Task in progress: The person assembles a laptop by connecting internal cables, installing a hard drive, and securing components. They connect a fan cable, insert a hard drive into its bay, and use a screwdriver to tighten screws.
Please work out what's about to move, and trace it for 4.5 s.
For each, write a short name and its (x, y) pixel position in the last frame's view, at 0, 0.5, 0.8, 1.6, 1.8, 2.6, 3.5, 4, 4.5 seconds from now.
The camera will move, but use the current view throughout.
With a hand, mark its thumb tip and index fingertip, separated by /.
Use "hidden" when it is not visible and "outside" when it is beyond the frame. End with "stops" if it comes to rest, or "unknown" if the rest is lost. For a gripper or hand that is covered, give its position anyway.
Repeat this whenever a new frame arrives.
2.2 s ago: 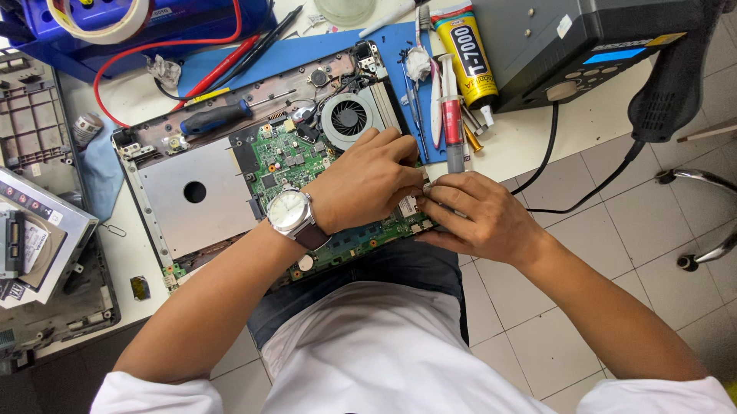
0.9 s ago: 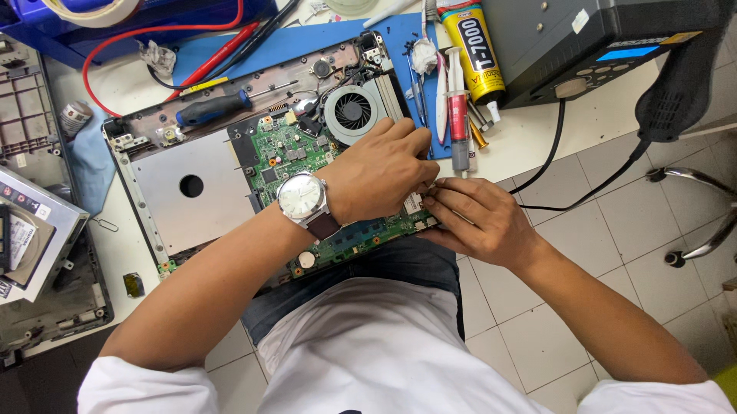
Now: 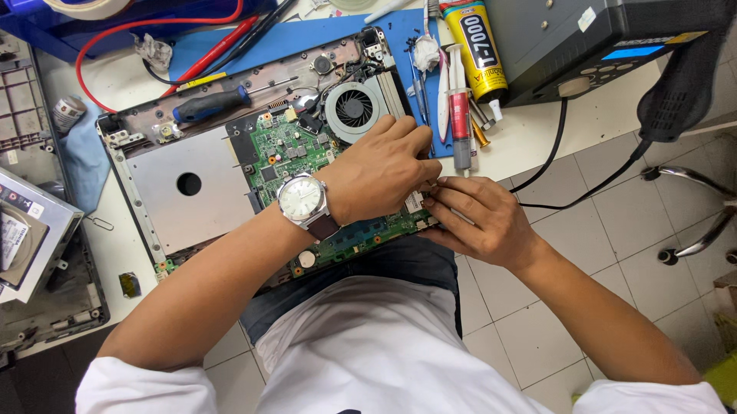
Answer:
left hand: (426, 180)/(427, 176) (424, 180)/(426, 176) (425, 184)/(423, 179) (427, 186)/(423, 183) (425, 186)/(423, 183) (352, 196)/(357, 191) (364, 185)/(362, 163) (362, 182)/(368, 156) (350, 179)/(355, 152)
right hand: (420, 226)/(424, 204) (421, 226)/(426, 211) (421, 227)/(427, 211) (419, 227)/(425, 209) (422, 224)/(429, 207) (422, 233)/(428, 188) (396, 181)/(410, 127) (387, 175)/(398, 133) (385, 180)/(395, 130)

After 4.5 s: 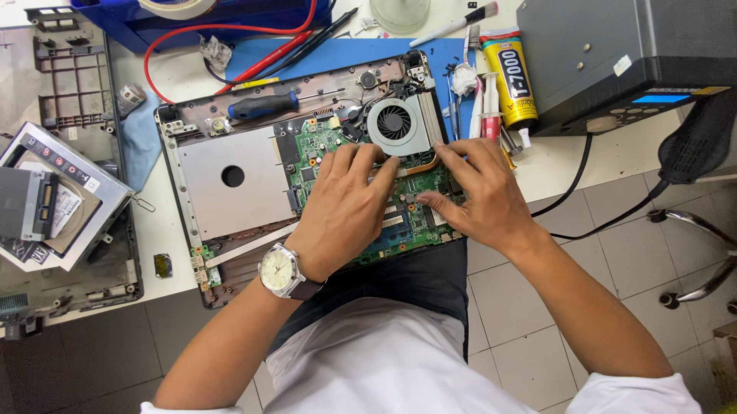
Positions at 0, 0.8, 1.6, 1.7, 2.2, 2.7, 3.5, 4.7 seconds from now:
left hand: (386, 189)/(394, 165) (446, 232)/(444, 222) (443, 237)/(447, 221) (442, 239)/(448, 221) (442, 240)/(446, 222) (421, 227)/(423, 206) (330, 191)/(315, 196) (238, 237)/(226, 241)
right hand: (418, 193)/(433, 148) (451, 167)/(442, 141) (456, 162)/(439, 135) (457, 162)/(443, 137) (457, 159)/(443, 139) (441, 151)/(430, 142) (399, 173)/(391, 171) (224, 198)/(216, 198)

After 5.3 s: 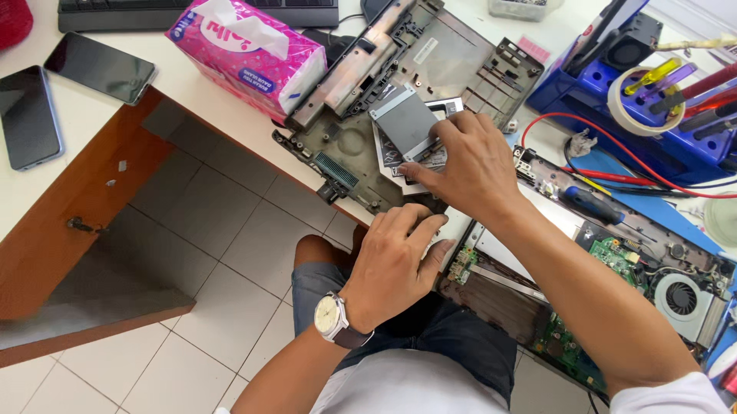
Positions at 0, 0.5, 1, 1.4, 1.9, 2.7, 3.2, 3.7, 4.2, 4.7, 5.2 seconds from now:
gray drive in metal bracket: (408, 124) (492, 182) (618, 253) (611, 268) (515, 290) (509, 296) stops
white flat ribbon cable: (508, 284) (508, 284) (541, 297) (551, 270) (468, 255) (474, 270) (517, 291) stops
left hand: (449, 240)/(446, 221) (487, 260)/(457, 259) (511, 293)/(533, 288) (524, 274)/(547, 261) (494, 261)/(495, 232) (499, 275)/(507, 268) (495, 331)/(517, 270) (489, 323)/(512, 273) (493, 325)/(517, 274) stops
right hand: (406, 165)/(435, 136) (508, 232)/(534, 194) (648, 307)/(664, 272) (636, 319)/(657, 284) (532, 331)/(555, 297) (519, 336)/(543, 300) (519, 337)/(555, 278) (530, 347)/(565, 275) (538, 351)/(569, 291) (549, 329)/(567, 289) (550, 326)/(564, 290)

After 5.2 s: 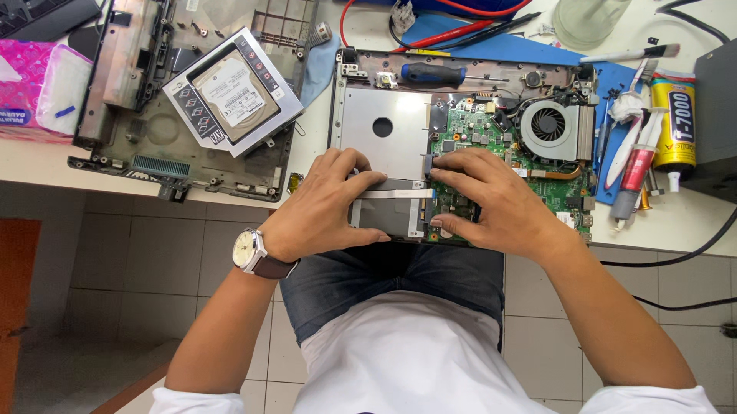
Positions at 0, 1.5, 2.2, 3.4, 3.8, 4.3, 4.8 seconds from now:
gray drive in metal bracket: (388, 208) (393, 210) (391, 209) (415, 220) stops
white flat ribbon cable: (385, 194) (385, 198) (372, 197) (426, 196) stops
left hand: (381, 242)/(381, 183) (370, 228)/(363, 184) (363, 231)/(355, 195) (425, 204)/(423, 191) (426, 201)/(421, 195) (423, 195)/(425, 189) (423, 197)/(425, 190)
right hand: (431, 214)/(429, 174) (417, 226)/(414, 176) (402, 241)/(400, 184) (476, 189)/(462, 182) (464, 196)/(457, 189) (456, 203)/(456, 196) (438, 206)/(446, 201)

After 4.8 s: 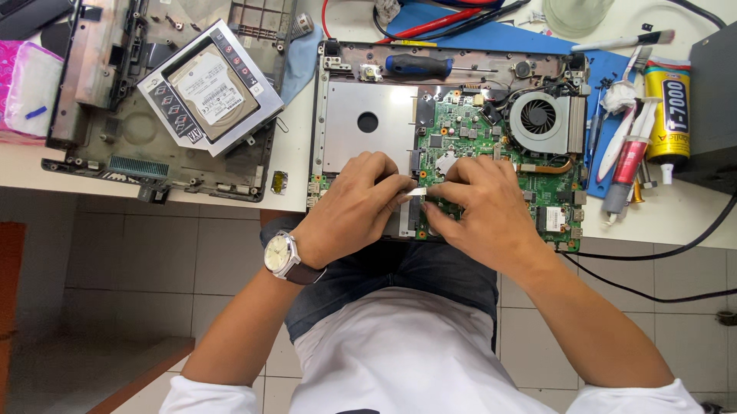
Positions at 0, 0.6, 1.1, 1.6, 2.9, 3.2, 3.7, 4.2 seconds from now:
right hand: (425, 203)/(433, 197) (425, 201)/(430, 197) (427, 201)/(432, 197) (433, 193)/(441, 194) (430, 200)/(439, 196) (431, 198)/(440, 194) (435, 190)/(438, 189) (441, 191)/(437, 189)

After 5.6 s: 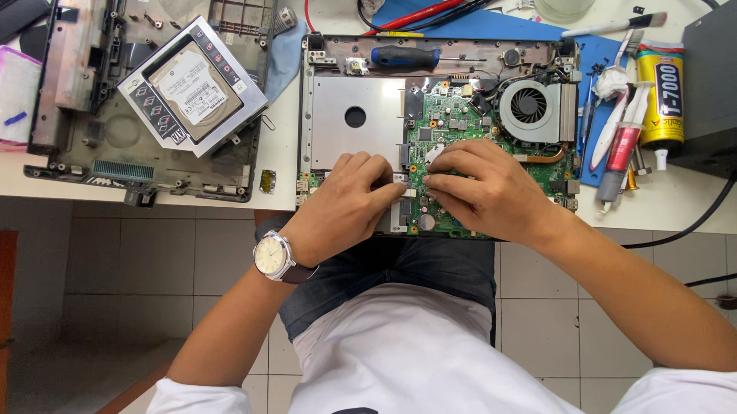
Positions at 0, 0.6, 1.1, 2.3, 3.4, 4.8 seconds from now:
white flat ribbon cable: (408, 193) (408, 192) (408, 192) (409, 192) (388, 190) (394, 192)
right hand: (430, 187)/(428, 185) (426, 191)/(424, 188) (425, 193)/(423, 188) (424, 197)/(420, 195) (424, 205)/(420, 197) (424, 206)/(419, 193)

